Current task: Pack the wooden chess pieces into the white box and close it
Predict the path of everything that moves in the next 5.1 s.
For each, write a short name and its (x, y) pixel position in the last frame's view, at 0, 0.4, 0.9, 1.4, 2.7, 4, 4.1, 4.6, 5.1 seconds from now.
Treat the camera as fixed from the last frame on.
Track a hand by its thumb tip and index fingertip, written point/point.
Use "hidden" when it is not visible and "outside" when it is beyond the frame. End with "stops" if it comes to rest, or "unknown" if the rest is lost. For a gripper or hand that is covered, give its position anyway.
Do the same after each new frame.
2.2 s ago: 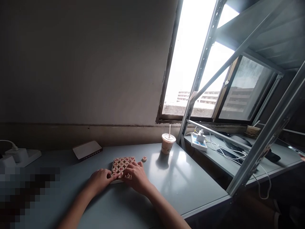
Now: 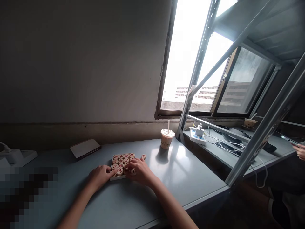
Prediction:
printed chess box lid: (85, 149) (85, 149) (85, 149) (85, 149) (85, 149) (130, 155) (129, 158) (124, 163) (125, 165)
round wooden chess piece: (143, 157) (139, 161) (133, 167) (132, 168) (132, 169) hidden hidden hidden hidden
left hand: (118, 169)/(109, 180) (115, 169)/(110, 179) (115, 167)/(110, 178) (115, 169)/(110, 178) (92, 159)/(92, 151) (115, 152)/(114, 143) (117, 154)/(116, 143) (118, 160)/(117, 151) (117, 158)/(118, 150)
right hand: (126, 176)/(125, 170) (143, 159)/(142, 153) (132, 168)/(131, 163) (132, 172)/(132, 168) (130, 168)/(131, 172) (139, 153)/(143, 141) (138, 153)/(145, 143) (130, 158)/(132, 148) (127, 161)/(130, 150)

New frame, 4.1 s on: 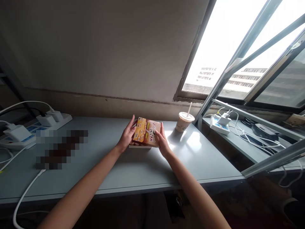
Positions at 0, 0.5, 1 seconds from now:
printed chess box lid: (147, 132) (141, 136) (141, 137)
left hand: (136, 127)/(136, 117) (136, 132)/(135, 124) (135, 131)/(135, 124)
right hand: (156, 130)/(163, 121) (147, 132)/(149, 124) (144, 135)/(147, 126)

